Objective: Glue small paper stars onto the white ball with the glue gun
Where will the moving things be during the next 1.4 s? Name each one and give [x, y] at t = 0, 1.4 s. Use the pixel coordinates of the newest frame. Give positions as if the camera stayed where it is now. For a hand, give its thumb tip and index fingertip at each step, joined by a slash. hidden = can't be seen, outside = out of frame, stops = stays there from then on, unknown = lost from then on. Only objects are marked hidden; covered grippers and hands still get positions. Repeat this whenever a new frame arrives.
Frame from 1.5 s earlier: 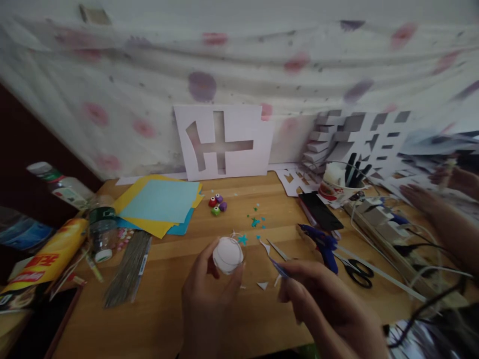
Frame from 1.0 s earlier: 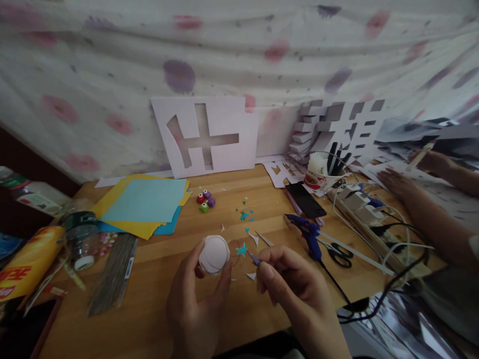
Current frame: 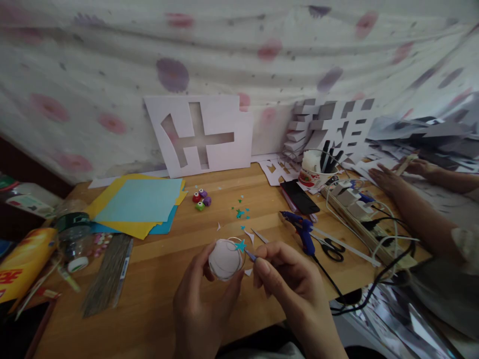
white ball with wire stems: [225, 259] [202, 231]
blue tweezers: [253, 258] [240, 243]
blue paper star: [241, 245] [195, 205]
left hand: [236, 268]/[215, 246] [209, 232]/[198, 227]
right hand: [255, 258]/[252, 270] [240, 242]/[237, 242]

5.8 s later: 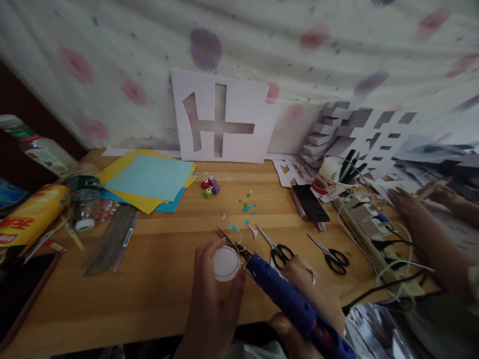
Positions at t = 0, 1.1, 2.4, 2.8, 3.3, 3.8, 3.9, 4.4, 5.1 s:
white ball with wire stems: [225, 263] [209, 236] [206, 212] stops
blue tweezers: [229, 240] [229, 240] [290, 301] [258, 198] [258, 195] [259, 191] [258, 190] [257, 191] [251, 196]
blue hot glue gun: [296, 304] [310, 237] stops
blue paper star: [234, 228] [209, 206] hidden hidden [201, 191] stops
left hand: [237, 265]/[224, 242] [222, 238]/[210, 222] [214, 212]/[208, 202] stops
right hand: [272, 333]/[275, 301] [299, 237]/[305, 248] [293, 286]/[286, 294] [258, 202]/[259, 207] [258, 197]/[257, 201] [258, 194]/[258, 196] [258, 193]/[258, 195] [257, 193]/[256, 195] [249, 200]/[250, 203]

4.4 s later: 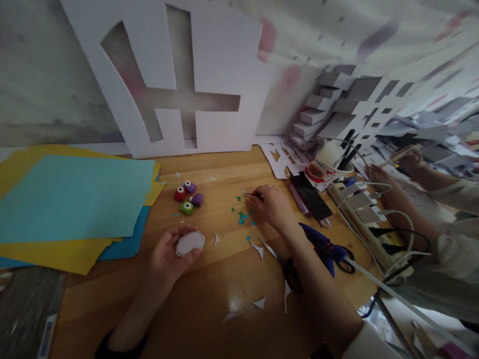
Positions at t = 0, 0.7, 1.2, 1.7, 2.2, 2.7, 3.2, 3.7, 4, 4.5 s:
white ball with wire stems: [189, 243] [190, 244] [190, 244] [190, 243] [190, 243] [190, 244] [189, 244] [183, 247] stops
blue tweezers: [255, 196] [250, 206] [245, 209] [245, 209] [245, 210] [238, 213] [238, 214] [234, 209] [222, 218] [226, 215]
left hand: [199, 244]/[187, 230] [200, 245]/[188, 230] [199, 245]/[189, 230] [200, 245]/[189, 230] [200, 245]/[190, 230] [200, 246]/[190, 231] [201, 246]/[192, 231] [199, 251]/[187, 233] stops
right hand: [252, 196]/[251, 197] [244, 207]/[245, 210] [242, 209]/[242, 212] [238, 209]/[242, 214] [240, 210]/[242, 214] [237, 213]/[236, 214] [238, 213]/[238, 214] [233, 207]/[233, 204] [225, 216]/[224, 214] [227, 212]/[228, 211]

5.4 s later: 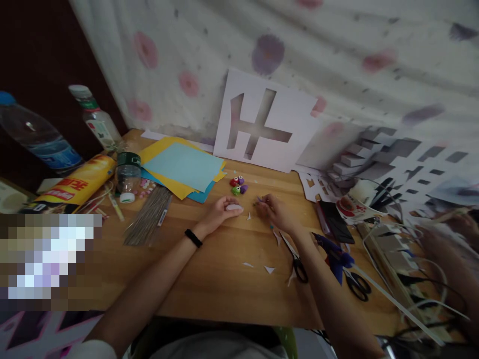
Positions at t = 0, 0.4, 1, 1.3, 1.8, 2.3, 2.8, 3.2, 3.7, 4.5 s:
white ball with wire stems: [234, 208] [233, 209] [234, 207] [233, 207] [236, 212] [241, 215] stops
blue tweezers: [261, 201] [264, 210] [261, 212] [262, 212] [267, 213] [264, 209] [260, 206] stops
small green paper star: hidden [255, 206] [255, 206] [255, 206] [259, 206] [256, 202] [252, 200] [252, 200] [252, 200] [247, 199]
left hand: [243, 211]/[238, 203] [243, 211]/[238, 203] [243, 210]/[238, 203] [243, 210]/[238, 203] [245, 215]/[240, 207] [249, 220]/[248, 213] [250, 221]/[250, 213] [250, 221]/[250, 212] [250, 221]/[250, 213] [248, 218]/[247, 209]
right hand: [260, 203]/[263, 205] [257, 206]/[264, 217] [254, 207]/[253, 211] [253, 206]/[253, 211] [263, 214]/[267, 222] [262, 207]/[263, 215] stops

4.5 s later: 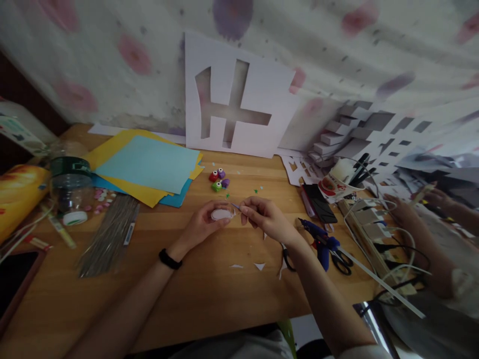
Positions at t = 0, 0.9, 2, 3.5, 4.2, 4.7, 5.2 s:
white ball with wire stems: [222, 214] [221, 211] [222, 212] [221, 213] [216, 210] [215, 214] [231, 231]
blue tweezers: [239, 208] [236, 209] [235, 207] [314, 249] [265, 251] [262, 253] [262, 253]
left hand: [230, 219]/[228, 208] [230, 218]/[223, 200] [230, 218]/[224, 203] [230, 221]/[219, 200] [227, 214]/[217, 202] [226, 220]/[218, 210] [247, 243]/[237, 219]
right hand: [240, 207]/[243, 217] [236, 211]/[231, 209] [237, 209]/[231, 207] [329, 264]/[311, 241] [263, 251]/[258, 248] [319, 265]/[333, 286] [312, 240]/[314, 248]

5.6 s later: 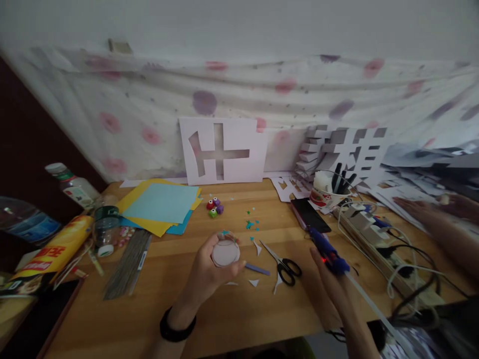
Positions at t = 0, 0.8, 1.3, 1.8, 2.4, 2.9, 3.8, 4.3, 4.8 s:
white ball with wire stems: [225, 253] [235, 269] [235, 268] [234, 268] [234, 268] [235, 269] [240, 274] stops
blue hot glue gun: [328, 252] [308, 283] [298, 275] [296, 274] [294, 273] [291, 270] [296, 280] [292, 275] [297, 269]
blue paper star: [225, 233] [243, 238] [247, 241] [247, 242] [245, 242] [245, 242] [242, 238] [243, 240] [231, 232]
small green paper star: [231, 237] [252, 237] [252, 236] [252, 236] [251, 236] [251, 236] [248, 237] [244, 235] [240, 233]
left hand: [244, 262]/[233, 242] [249, 269]/[228, 246] [248, 269]/[233, 247] [248, 269]/[233, 248] [247, 269]/[232, 248] [248, 270]/[233, 249] [254, 279]/[240, 256] [256, 280]/[241, 256] [252, 276]/[238, 257]
right hand: [312, 247]/[317, 260] [313, 322]/[294, 302] [299, 310]/[290, 305] [296, 303]/[292, 306] [294, 306]/[293, 310] [292, 305]/[292, 310] [300, 313]/[293, 276] [303, 303]/[288, 275] [308, 282]/[290, 282]

